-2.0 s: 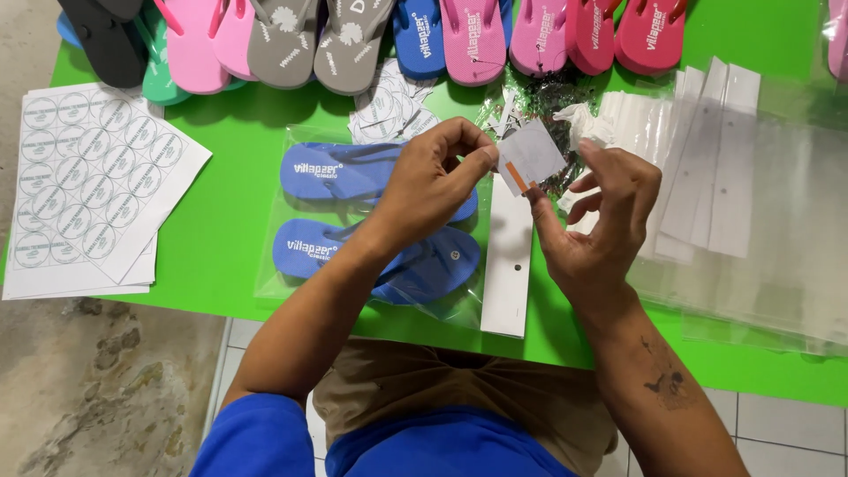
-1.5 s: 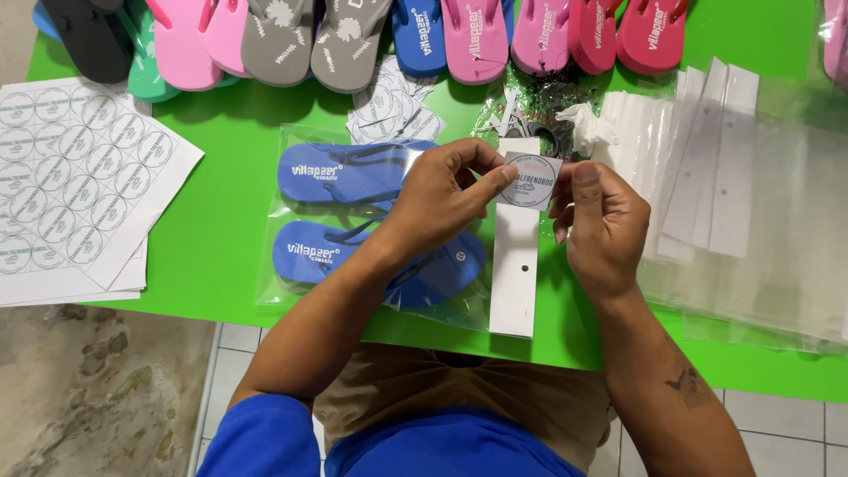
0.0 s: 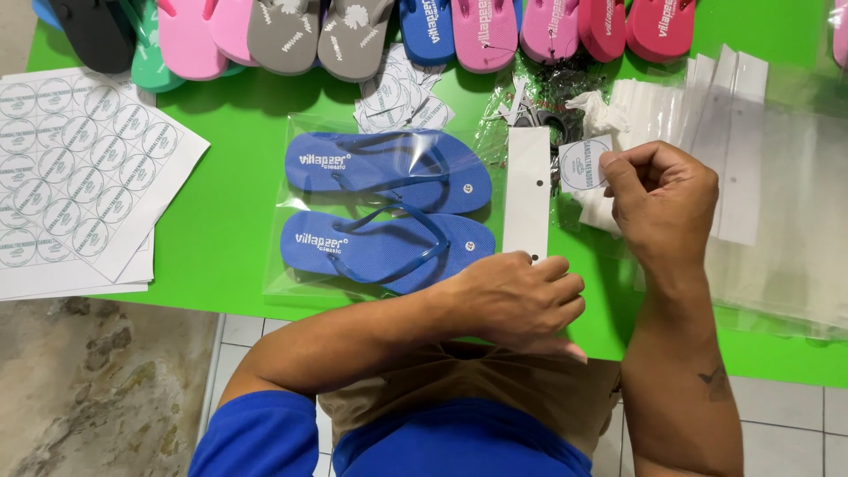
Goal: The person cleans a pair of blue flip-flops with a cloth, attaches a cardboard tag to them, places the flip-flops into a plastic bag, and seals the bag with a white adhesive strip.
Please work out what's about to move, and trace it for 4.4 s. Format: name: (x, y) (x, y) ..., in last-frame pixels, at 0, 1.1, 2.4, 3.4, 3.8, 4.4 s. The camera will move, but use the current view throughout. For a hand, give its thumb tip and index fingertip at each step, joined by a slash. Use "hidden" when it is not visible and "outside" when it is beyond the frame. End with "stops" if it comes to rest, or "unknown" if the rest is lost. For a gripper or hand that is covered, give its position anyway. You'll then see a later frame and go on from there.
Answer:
blue flip-flops in clear plastic bag with white header: (404, 212) (398, 208) (386, 207) (392, 208) stops
square white paper label with round logo: (586, 164) (554, 191) (485, 207) (459, 206) (449, 211) (448, 208)
left hand: (589, 360)/(553, 309) (583, 363)/(548, 314) (585, 336)/(529, 292) (581, 381)/(537, 334) (584, 395)/(537, 336) (590, 381)/(534, 329)
right hand: (609, 152)/(612, 172) (559, 197)/(549, 205) (520, 217)/(509, 223) (488, 220)/(486, 219) (475, 223)/(476, 222) (517, 198)/(536, 200)

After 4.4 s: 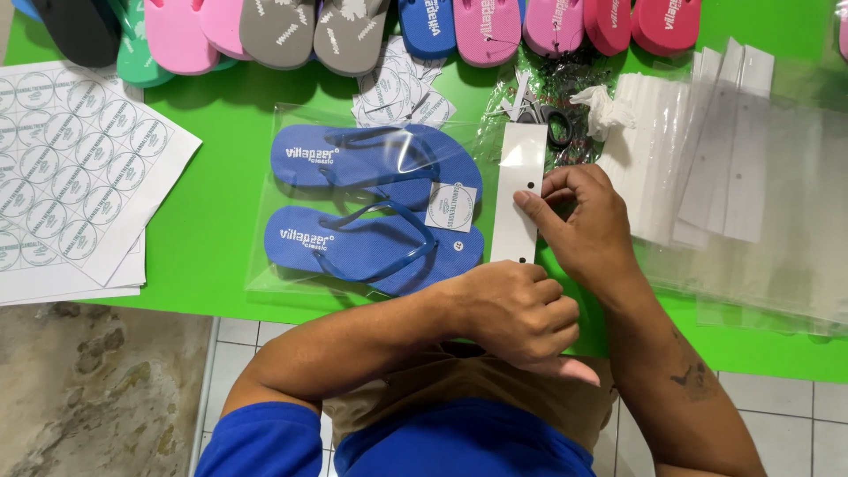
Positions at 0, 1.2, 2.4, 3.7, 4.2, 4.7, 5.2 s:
blue flip-flops in clear plastic bag with white header: (395, 208) (481, 204) (518, 206) (512, 215) (511, 206) (514, 207) (466, 131)
square white paper label with round logo: (450, 207) (502, 144) (516, 148) (511, 156) (506, 147) (509, 149) (440, 61)
left hand: (599, 385)/(541, 331) (468, 66)/(452, 89) (476, 80)/(474, 107) (465, 104)/(468, 90) (463, 81)/(467, 83) (462, 88)/(467, 108) (363, 37)/(396, 42)
right hand: (522, 197)/(541, 198) (658, 110)/(635, 92) (627, 95)/(613, 109) (600, 106)/(601, 112) (601, 105)/(599, 113) (626, 93)/(621, 121) (659, 108)/(546, 122)

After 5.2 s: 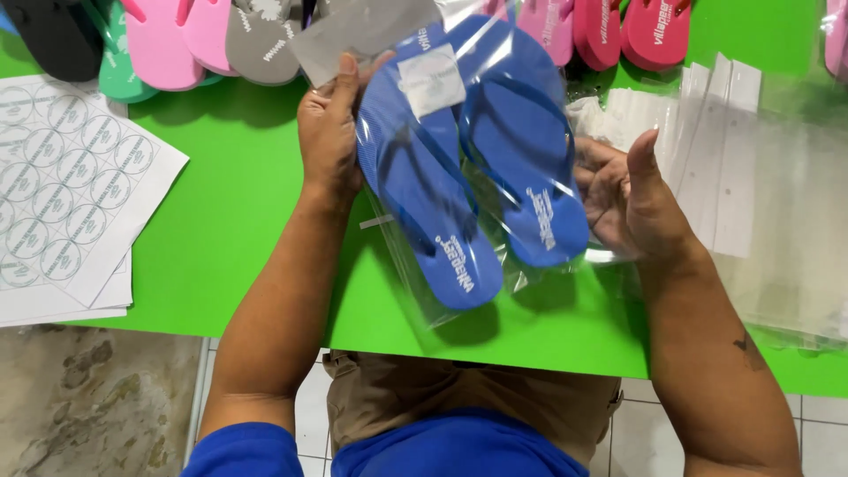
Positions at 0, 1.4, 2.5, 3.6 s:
blue flip-flops in clear plastic bag with white header: (457, 152) (444, 124) (449, 125) (477, 106)
square white paper label with round logo: (431, 81) (396, 55) (401, 59) (429, 27)
left hand: (352, 61)/(386, 64) (307, 54)/(342, 47) (314, 57)/(350, 51) (266, 74)/(329, 54)
right hand: (648, 138)/(537, 143) (511, 212)/(512, 199) (505, 218)/(506, 186) (531, 185)/(539, 196)

